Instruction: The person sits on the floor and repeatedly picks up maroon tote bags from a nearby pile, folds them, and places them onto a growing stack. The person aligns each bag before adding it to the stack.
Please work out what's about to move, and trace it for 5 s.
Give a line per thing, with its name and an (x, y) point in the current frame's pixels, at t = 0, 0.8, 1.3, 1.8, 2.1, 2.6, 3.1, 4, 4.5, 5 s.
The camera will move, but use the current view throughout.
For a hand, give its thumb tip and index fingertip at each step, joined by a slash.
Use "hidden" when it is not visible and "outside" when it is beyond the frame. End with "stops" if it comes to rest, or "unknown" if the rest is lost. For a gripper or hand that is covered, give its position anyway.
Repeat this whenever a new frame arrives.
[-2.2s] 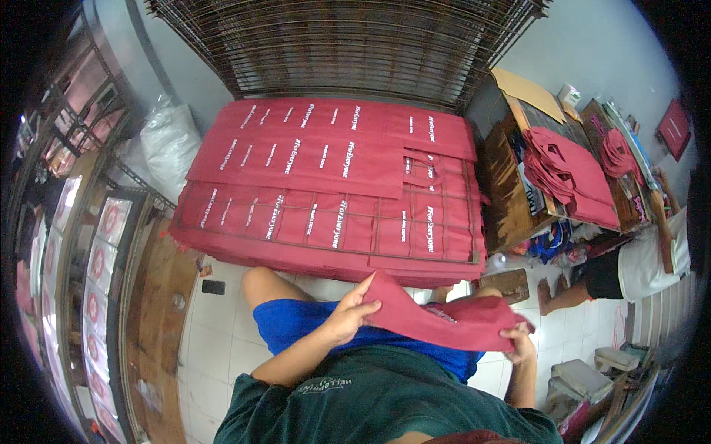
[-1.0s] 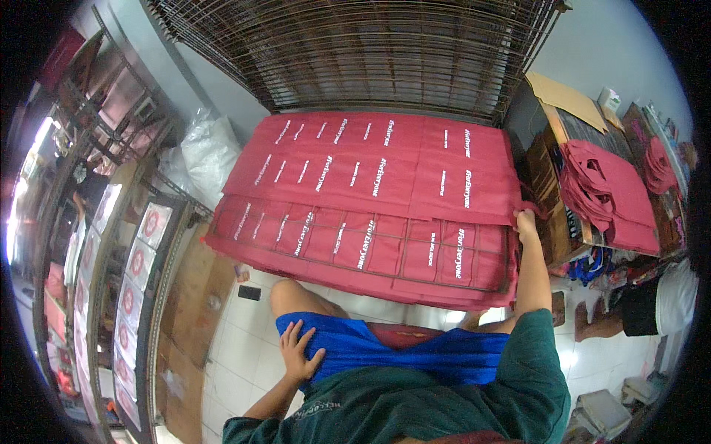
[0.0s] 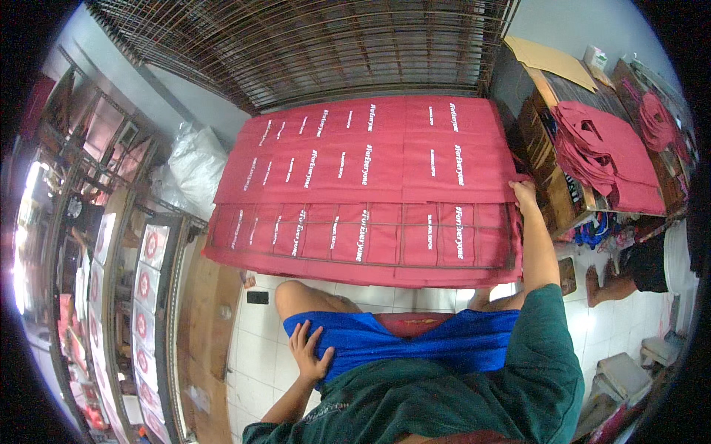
maroon printed tote bag: hidden hidden (643, 135) (616, 136) (593, 185) (404, 93) (250, 153) (239, 229) stops
left hand: (335, 349)/(321, 329) (330, 350)/(319, 331) (331, 350)/(319, 330) (350, 341)/(337, 321) (499, 319)/(505, 241) (397, 117)/(382, 69) (167, 160)/(153, 130) (239, 254)/(225, 258) stops
right hand: (510, 182)/(516, 181) (533, 198)/(543, 187) (630, 172)/(639, 153) (630, 140)/(629, 136) (577, 130)/(572, 117) (577, 161)/(594, 123) (307, 208)/(326, 175) (400, 262)/(405, 249) (411, 269)/(416, 257) (414, 267)/(418, 257)

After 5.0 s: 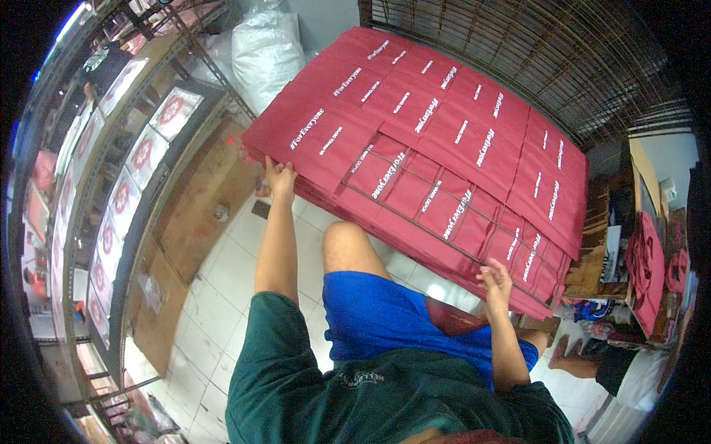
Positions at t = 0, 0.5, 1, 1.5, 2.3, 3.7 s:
maroon printed tote bag: hidden hidden hidden (661, 274) (688, 238) (443, 143)
left hand: (290, 164)/(266, 157) (290, 165)/(266, 157) (288, 158)/(274, 155) (426, 306)/(433, 286) (432, 301)/(433, 281) (368, 138)/(370, 117)
right hand: (484, 268)/(488, 259) (489, 267)/(494, 258) (535, 278)/(542, 271) (650, 286)/(660, 286) unknown

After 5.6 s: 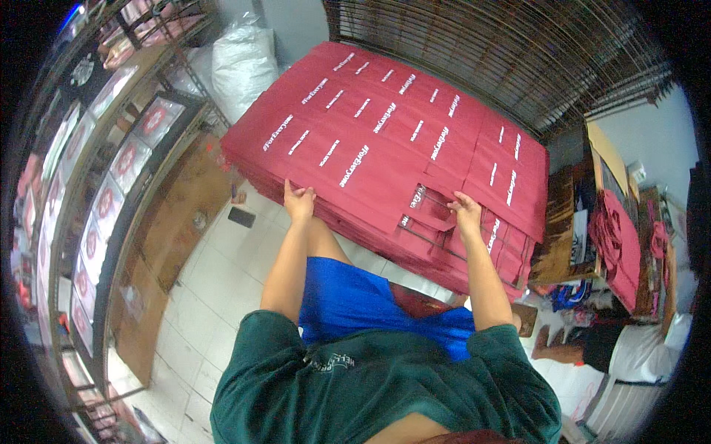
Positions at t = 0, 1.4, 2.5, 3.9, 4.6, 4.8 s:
maroon printed tote bag: hidden (644, 253) (540, 283) (413, 204) (409, 196) (409, 195)
left hand: (311, 191)/(286, 181) (305, 219)/(294, 201) (511, 205)/(515, 211) (367, 216)/(350, 204) (358, 212)/(339, 201) (358, 213)/(338, 202)
right hand: (454, 204)/(454, 192) (622, 265)/(624, 270) (635, 292)/(635, 291) (467, 241)/(476, 231) (487, 239)/(488, 235) (496, 248)/(501, 243)

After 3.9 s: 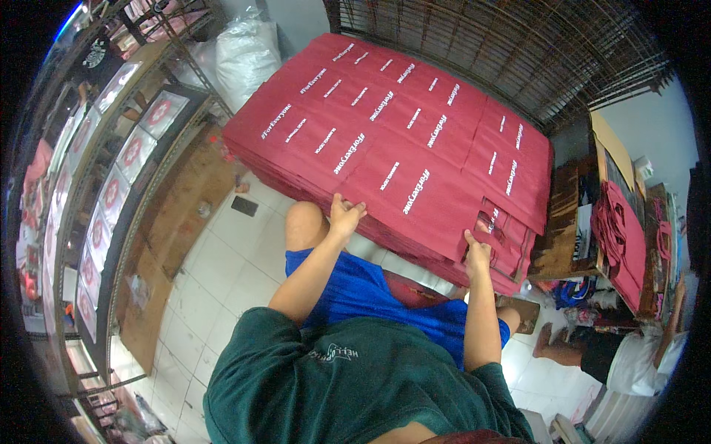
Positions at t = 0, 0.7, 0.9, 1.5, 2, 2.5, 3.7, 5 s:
maroon printed tote bag: hidden hidden hidden (634, 244) (637, 247) (643, 228) (519, 217) (488, 232)
left hand: (364, 202)/(347, 190) (355, 199)/(337, 188) (355, 200)/(336, 189) (347, 217)/(321, 200) (362, 231)/(349, 207) (387, 253)/(385, 236) (451, 218)/(448, 186) (434, 230)/(436, 217)
right hand: (465, 230)/(475, 221) (485, 229)/(487, 225) (495, 239)/(501, 235) (520, 252)/(533, 250) (621, 241)/(632, 243) (667, 254)/(671, 241) (554, 294)/(566, 277) (515, 286)/(525, 277)

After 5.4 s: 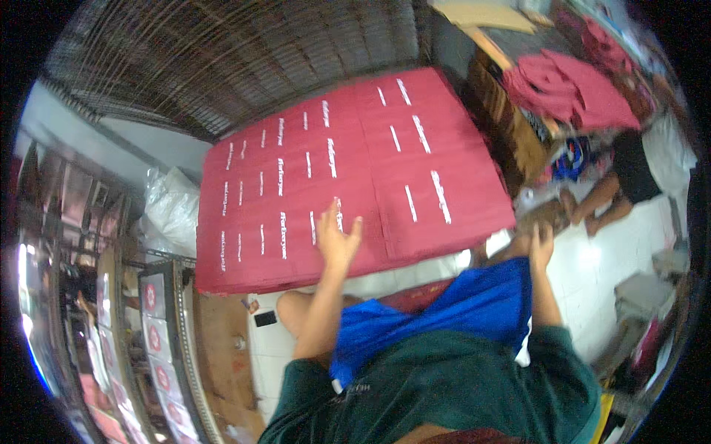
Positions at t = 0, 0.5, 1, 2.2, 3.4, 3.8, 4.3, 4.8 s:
metal wire drying rack shelf: (256, 55) (265, 23) (276, 13) (329, 171) stops
left hand: (360, 217)/(337, 197) outside outside (409, 254)/(393, 243) (447, 282)/(441, 289) stops
right hand: (534, 227)/(541, 223) (517, 229)/(537, 227) (520, 228)/(538, 227) (524, 229)/(542, 229) (513, 303)/(518, 280) stops

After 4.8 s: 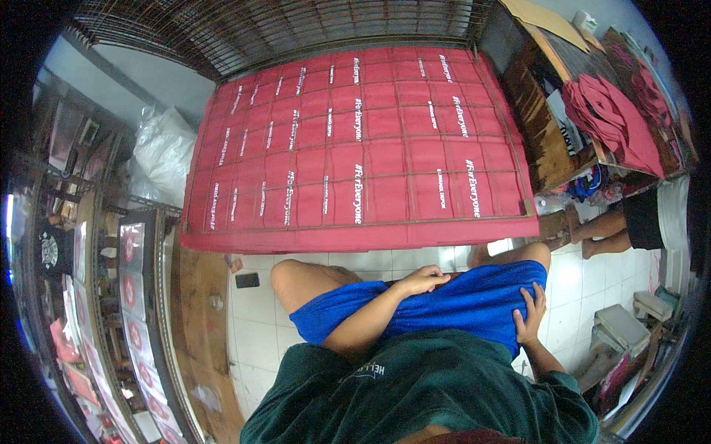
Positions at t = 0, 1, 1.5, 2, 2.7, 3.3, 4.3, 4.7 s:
maroon printed tote bag: hidden hidden (622, 93) (628, 125) (362, 140) (222, 73) (247, 98) (245, 101)
right hand: (515, 311)/(524, 289) (654, 155)/(653, 156) (631, 106)/(622, 102) (636, 174)/(645, 130) (488, 183)/(447, 194) (338, 94)/(342, 59) (282, 89)/(284, 79) (280, 88)/(284, 81)

